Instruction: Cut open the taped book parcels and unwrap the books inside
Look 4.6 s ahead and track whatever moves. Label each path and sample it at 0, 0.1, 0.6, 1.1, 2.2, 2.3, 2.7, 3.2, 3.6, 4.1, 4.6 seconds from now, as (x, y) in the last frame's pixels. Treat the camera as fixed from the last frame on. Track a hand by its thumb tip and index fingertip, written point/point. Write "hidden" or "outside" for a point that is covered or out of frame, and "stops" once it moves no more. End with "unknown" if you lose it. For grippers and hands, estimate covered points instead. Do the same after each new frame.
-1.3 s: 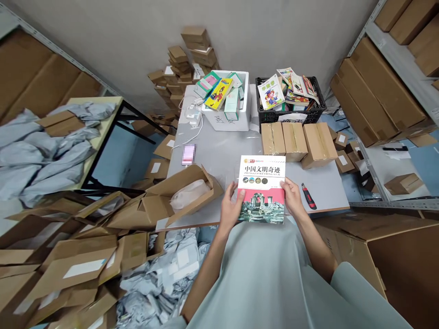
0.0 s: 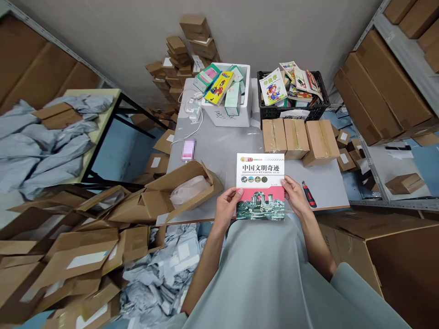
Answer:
white and pink paperback book: (260, 186) (262, 187) (260, 178) (257, 188) (255, 196) (255, 192) (256, 196) (249, 184) (252, 193) (254, 183) (254, 191)
left hand: (243, 189)/(245, 190) (246, 190)/(241, 183) (260, 203)/(258, 185) (243, 197)/(245, 188) (244, 202)/(241, 193) (241, 196)/(237, 182) (231, 187)/(237, 185) (234, 193)/(232, 198) (235, 193)/(233, 202) (236, 192)/(234, 203) (233, 193)/(235, 190)
right hand: (281, 179)/(274, 178) (281, 180)/(274, 178) (257, 194)/(255, 184) (276, 186)/(278, 178) (279, 191)/(281, 187) (278, 187)/(282, 178) (279, 186)/(273, 180) (275, 192)/(275, 191) (271, 190)/(273, 192) (276, 190)/(273, 189) (279, 190)/(275, 185)

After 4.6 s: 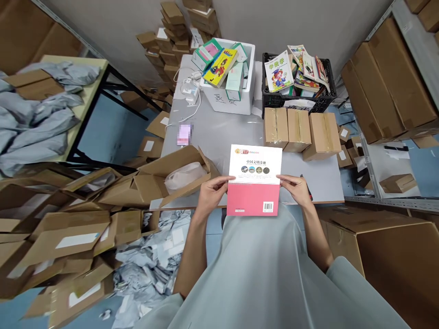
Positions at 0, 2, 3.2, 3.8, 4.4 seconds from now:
white and pink paperback book: (254, 181) (230, 176) (217, 102) (196, 42) (196, 42)
left hand: (232, 181)/(233, 179) (220, 185)/(227, 174) (196, 124)/(202, 112) (190, 150)/(194, 147) (200, 198)/(203, 195)

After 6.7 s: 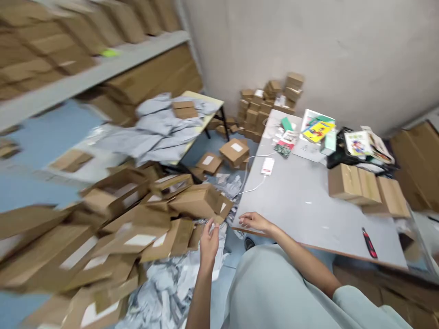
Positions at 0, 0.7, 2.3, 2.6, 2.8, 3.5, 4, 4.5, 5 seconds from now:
white and pink paperback book: (286, 143) (286, 143) (284, 135) (297, 132) (311, 129) (297, 128) (295, 127) (313, 124) (312, 118)
left hand: (217, 221)/(215, 217) (291, 189)/(285, 188) (277, 159)/(273, 160) (290, 142)/(282, 138) (304, 138)/(298, 134) (305, 139)/(303, 135) (304, 139)/(304, 135) (309, 130)/(308, 128) (310, 139)/(310, 137)
right hand: (236, 220)/(238, 221) (317, 193)/(310, 197) (289, 142)/(284, 144) (305, 139)/(299, 141) (314, 133)/(312, 134) (310, 143)/(309, 140) (308, 129)/(311, 130) (317, 124)/(316, 127) (324, 122)/(324, 124)

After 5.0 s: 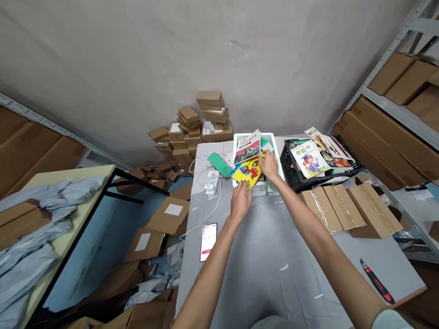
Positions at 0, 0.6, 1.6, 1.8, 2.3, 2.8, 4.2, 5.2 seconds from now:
long taped cardboard parcel: (374, 210) (374, 210) (374, 210) (375, 205) (393, 214) (427, 302) (300, 315) hidden
left hand: (250, 189)/(251, 182) (284, 303)/(284, 301) (388, 285)/(378, 281) (386, 249)/(369, 234) (395, 236)/(368, 223) (391, 267)/(364, 245) outside/(263, 308) unknown
right hand: (260, 155)/(262, 155) (285, 292)/(277, 289) (388, 243)/(402, 234) (385, 217)/(390, 215) (409, 236)/(399, 227) outside (331, 311)/(327, 294) (350, 319)/(336, 285)

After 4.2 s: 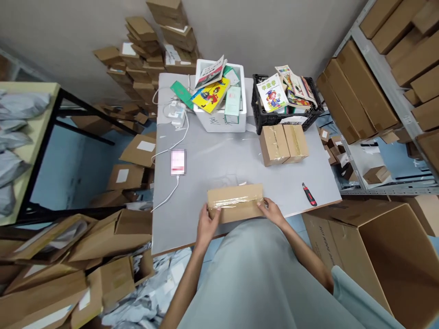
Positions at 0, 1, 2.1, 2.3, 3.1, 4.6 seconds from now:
long taped cardboard parcel: (235, 202) hidden (239, 183) (238, 182) (239, 194) (239, 201)
right hand: (259, 201)/(261, 196) (274, 210)/(273, 196) (257, 195)/(258, 187) (258, 199)/(258, 191) (261, 185)/(261, 188) (265, 206)/(262, 200)

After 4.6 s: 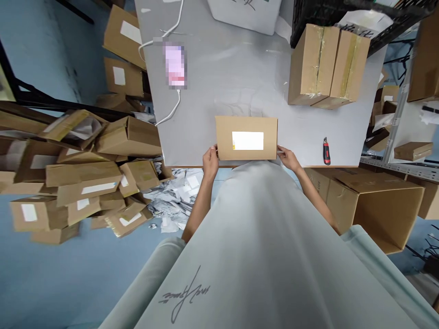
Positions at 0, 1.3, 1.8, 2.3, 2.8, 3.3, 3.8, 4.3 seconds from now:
long taped cardboard parcel: (246, 138) (250, 122) (254, 124) (254, 123) (254, 123) (255, 127) (249, 126) (248, 125)
small parcel with yellowish tape: (348, 69) (348, 69) (348, 69) (352, 73) (370, 81) stops
small parcel with shiny tape: (314, 64) (314, 64) (314, 64) (314, 70) (333, 77) (337, 74) stops
red and black utility knife: (327, 152) (327, 152) (327, 152) (327, 152) (327, 152) (323, 151) (296, 129) (273, 143)
left hand: (213, 145)/(222, 148) (220, 118)/(225, 124) (261, 98)/(256, 81) (298, 100)/(298, 86) (319, 97)/(316, 96) (241, 126)/(225, 114) (227, 125)/(218, 117) (227, 126)/(224, 119)
right hand: (274, 152)/(272, 145) (279, 114)/(280, 127) (325, 109)/(326, 110) (334, 99)/(345, 94) (350, 103)/(362, 101) (316, 155)/(318, 153) (290, 127)/(286, 131) (267, 130)/(268, 135)

